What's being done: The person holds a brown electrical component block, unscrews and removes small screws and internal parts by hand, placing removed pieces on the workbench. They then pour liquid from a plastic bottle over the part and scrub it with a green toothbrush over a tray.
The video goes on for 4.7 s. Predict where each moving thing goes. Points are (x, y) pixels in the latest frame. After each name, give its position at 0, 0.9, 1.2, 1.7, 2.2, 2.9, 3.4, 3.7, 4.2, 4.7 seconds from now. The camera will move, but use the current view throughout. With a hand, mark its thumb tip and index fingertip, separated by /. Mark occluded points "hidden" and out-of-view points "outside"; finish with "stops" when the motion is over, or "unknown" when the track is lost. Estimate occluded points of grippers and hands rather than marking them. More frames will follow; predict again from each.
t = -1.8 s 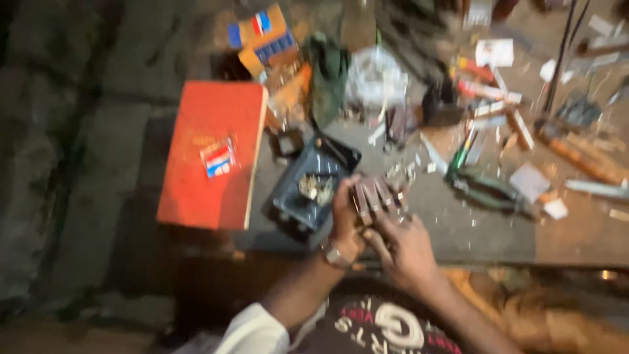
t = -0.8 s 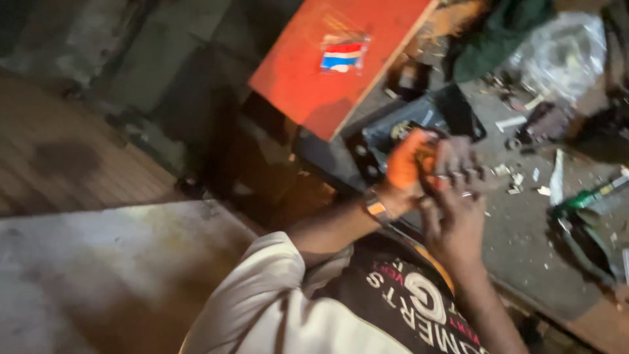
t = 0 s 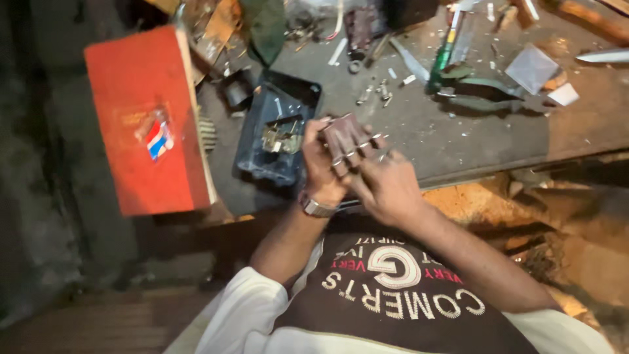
brown electrical component block: (348, 144) (376, 127) (382, 135) (382, 122) (387, 111) (422, 117) (415, 111) (436, 105) (565, 164) (395, 134)
left hand: (321, 118)/(343, 121) (352, 110)/(380, 109) (357, 121)/(384, 107) (360, 110)/(393, 96) (370, 100)/(402, 90) (390, 97)/(422, 94) (381, 93)/(418, 89) (391, 85)/(447, 76) (478, 95)/(522, 102) (379, 137)/(383, 121)
right hand: (348, 183)/(349, 162) (396, 180)/(390, 150) (404, 178)/(398, 151) (409, 178)/(400, 141) (414, 170)/(408, 139) (427, 165)/(423, 142) (426, 158)/(422, 134) (480, 131)/(486, 111) (545, 122)/(560, 99) (532, 117)/(535, 107)

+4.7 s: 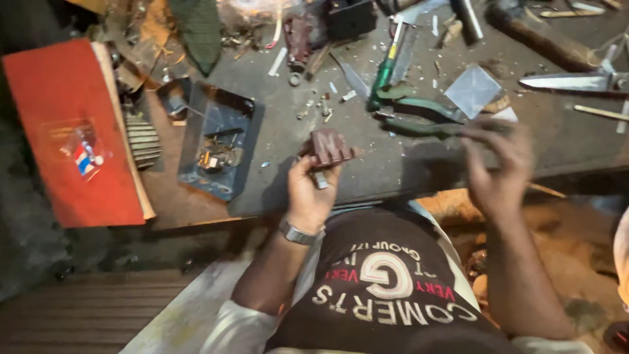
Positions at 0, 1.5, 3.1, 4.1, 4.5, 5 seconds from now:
brown electrical component block: (331, 151) (291, 158) (288, 147) (170, 187) (165, 174) (162, 159)
plastic bottle with blue cap: hidden hidden hidden (274, 123) (242, 118) (203, 121)
left hand: (315, 155)/(319, 138) (288, 164)/(276, 152) (292, 163)/(268, 140) (185, 195)/(158, 184) (187, 183)/(154, 172) (183, 172)/(159, 152)
right hand: (465, 141)/(467, 131) (418, 54)/(428, 41) unknown

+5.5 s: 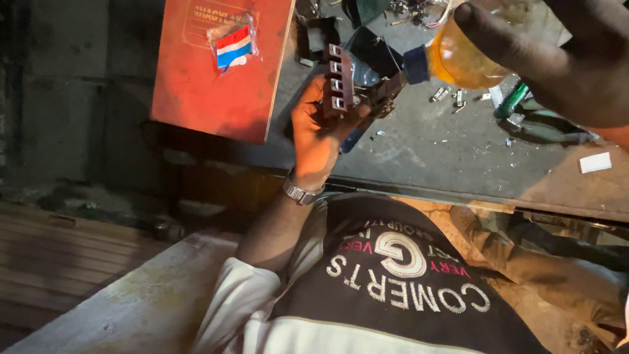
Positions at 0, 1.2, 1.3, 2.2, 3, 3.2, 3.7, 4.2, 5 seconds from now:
brown electrical component block: (350, 87) (343, 72) (343, 72) (367, 109) (375, 94) (371, 89) (369, 70) (378, 55) (419, 65)
plastic bottle with blue cap: (486, 44) (466, 42) (466, 44) (462, 34) (448, 45) (442, 45) (459, 18) (496, 2) outside
left hand: (366, 109)/(350, 85) (361, 91)/(349, 73) (361, 91)/(350, 76) (369, 111)/(348, 94) (370, 111)/(359, 64) (368, 109)/(359, 58) (353, 95)/(362, 51) (361, 79)/(370, 31) (389, 86)/(414, 38)
right hand: (504, 66)/(457, 34) (494, 35)/(432, 17) (488, 45)/(431, 22) (481, 53)/(429, 23) (463, 50)/(408, 23) (458, 49)/(403, 24) outside outside (521, 61)/outside

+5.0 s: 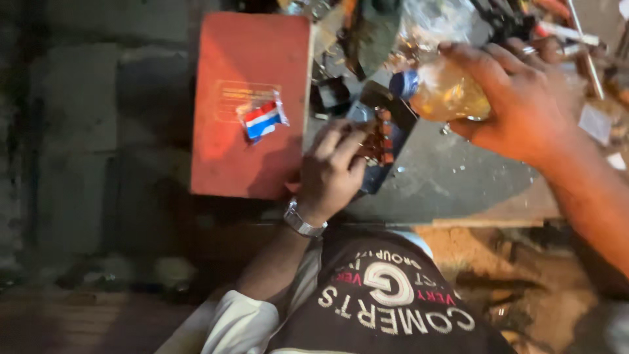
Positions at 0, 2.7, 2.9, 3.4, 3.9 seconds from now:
brown electrical component block: (376, 138) (355, 151) (357, 152) (348, 165) (362, 147)
plastic bottle with blue cap: (454, 90) (456, 163) stops
green toothbrush: hidden (511, 106) (490, 217) (369, 171) (370, 169)
left hand: (357, 154)/(368, 121) (359, 159)/(347, 132) (355, 161)/(345, 129) (340, 164)/(344, 138) (356, 151)/(363, 125)
right hand: (454, 125)/(450, 49) (603, 178)/(597, 159) (475, 211)/(455, 192) (371, 178)/(366, 164) (373, 183)/(365, 163)

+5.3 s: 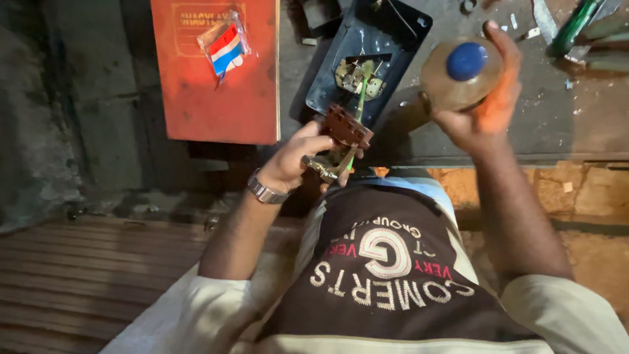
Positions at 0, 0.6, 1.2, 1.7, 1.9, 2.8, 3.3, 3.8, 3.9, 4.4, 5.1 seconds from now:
brown electrical component block: (342, 138) (353, 133) (360, 125) (360, 121) (360, 122) (338, 125) (338, 111) (327, 121) (317, 119) (351, 80) (349, 73)
plastic bottle with blue cap: (460, 74) (431, 28) (427, 18) (425, 22) (426, 23) (469, 62) (460, 62) stops
green toothbrush: (360, 110) (363, 108) (364, 103) (366, 99) (367, 98) (343, 90) (328, 70) (351, 45) (354, 41) (371, 105) (363, 111)
left hand: (333, 139)/(360, 134) (341, 138)/(365, 132) (344, 134)/(364, 120) (344, 130)/(363, 120) (344, 131)/(361, 119) (331, 127)/(349, 120) (331, 113)/(343, 103) (308, 120)/(323, 101) (293, 117)/(311, 96) (309, 60)/(331, 49) (314, 42)/(338, 39)
right hand: (419, 99)/(486, 23) (463, 42)/(428, 12) (471, 14)/(424, 2) (476, 6)/(421, 1) (476, 6)/outside (434, 84)/(514, 20) (411, 137)/(403, 133) (340, 64)/(330, 46) (351, 66)/(343, 41) (389, 125)/(379, 104) (368, 145)/(358, 114)

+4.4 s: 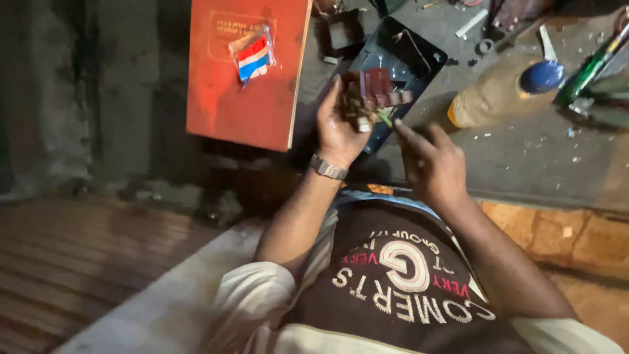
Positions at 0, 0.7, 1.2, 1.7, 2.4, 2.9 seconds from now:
brown electrical component block: (374, 94) (374, 87) (359, 67) (354, 83) (351, 88) (361, 97)
left hand: (335, 69)/(359, 60) (343, 51)/(367, 52) (338, 42)/(352, 32) (338, 53)/(355, 50) (343, 53)/(349, 58) (365, 74)/(351, 77)
right hand: (407, 144)/(400, 122) (383, 162)/(377, 129) (409, 154)/(399, 125) (414, 134)/(404, 112) (424, 137)/(411, 115) (419, 146)/(396, 130)

